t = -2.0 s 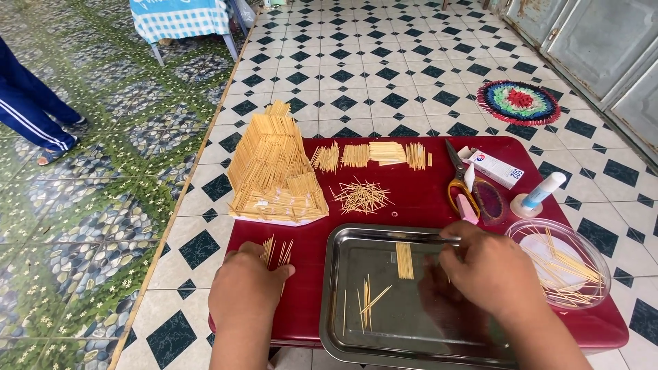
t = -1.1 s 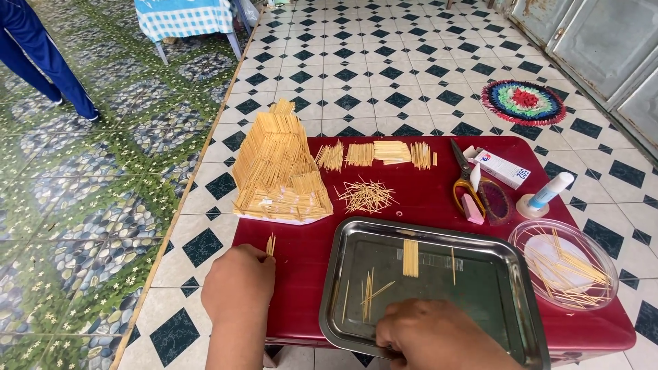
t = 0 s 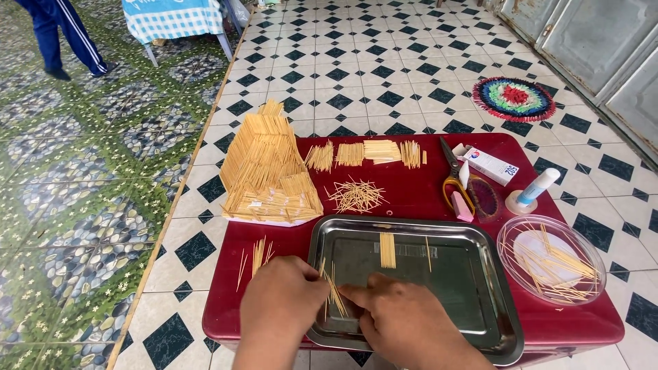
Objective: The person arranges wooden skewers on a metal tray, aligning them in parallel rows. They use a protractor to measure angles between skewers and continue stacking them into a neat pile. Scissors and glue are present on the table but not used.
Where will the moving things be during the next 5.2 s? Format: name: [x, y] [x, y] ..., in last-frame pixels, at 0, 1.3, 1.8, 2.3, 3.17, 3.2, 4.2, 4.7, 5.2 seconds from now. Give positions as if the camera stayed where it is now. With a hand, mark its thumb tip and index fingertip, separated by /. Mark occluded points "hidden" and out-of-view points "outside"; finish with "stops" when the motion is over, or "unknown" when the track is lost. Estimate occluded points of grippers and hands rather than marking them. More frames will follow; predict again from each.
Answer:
small bunch of wooden skewers: [259, 257] [261, 250] [260, 251] [259, 259] [258, 253] [259, 252] [301, 250] [328, 275] [323, 289]
left hand: [324, 282]/[325, 287] [261, 265]/[261, 267] [257, 267]/[259, 271] [328, 283]/[325, 293] [270, 265]/[251, 278] [269, 265]/[252, 276] [304, 266]/[304, 273] [330, 276]/[318, 301] [272, 261]/[260, 271]
right hand: [368, 313]/[339, 290] [362, 315]/[339, 290] [362, 315]/[339, 289] [363, 317]/[338, 292] [362, 316]/[338, 288] [362, 316]/[338, 289] [363, 316]/[338, 289] [362, 317]/[338, 290] [355, 316]/[331, 293]

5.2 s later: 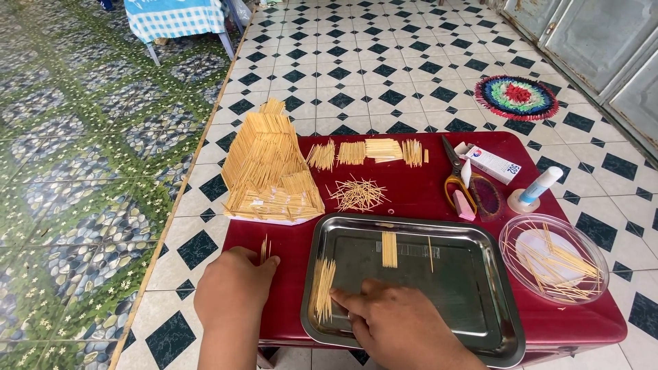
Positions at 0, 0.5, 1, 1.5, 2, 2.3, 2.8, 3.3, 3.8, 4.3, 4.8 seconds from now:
single wooden skewer: hidden hidden hidden hidden hidden hidden hidden [279, 249] [279, 249] [283, 251] [323, 246]
left hand: [274, 260]/[262, 270] [264, 259]/[267, 262] [272, 259]/[261, 273] [320, 272]/[311, 285] [268, 258]/[271, 267] [267, 263]/[265, 271] [280, 263]/[264, 273] [323, 277]/[307, 297] [275, 259]/[270, 263] [279, 264]/[270, 274] [325, 260]/[328, 260]
right hand: [356, 316]/[333, 292] [355, 316]/[335, 289] [354, 315]/[337, 287] [355, 316]/[337, 290] [356, 316]/[334, 291] [356, 316]/[333, 292] [356, 316]/[334, 291] [358, 318]/[332, 292] [357, 318]/[333, 291] [355, 317]/[333, 291] [368, 301]/[346, 276]

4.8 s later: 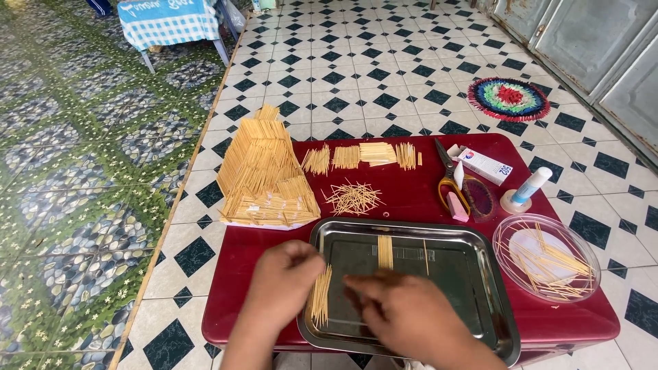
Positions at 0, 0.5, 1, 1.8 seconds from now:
metal tray: [408, 290] [407, 288] [407, 289] [393, 287]
single wooden skewer: [320, 250] [315, 230] [322, 241] [373, 253]
left hand: [322, 263]/[325, 263] [305, 244]/[318, 238] [310, 254]/[326, 249] [357, 263]/[372, 258]
right hand: [365, 303]/[343, 279] [475, 237]/[474, 233] [473, 237]/[466, 234] [394, 262]/[389, 233]

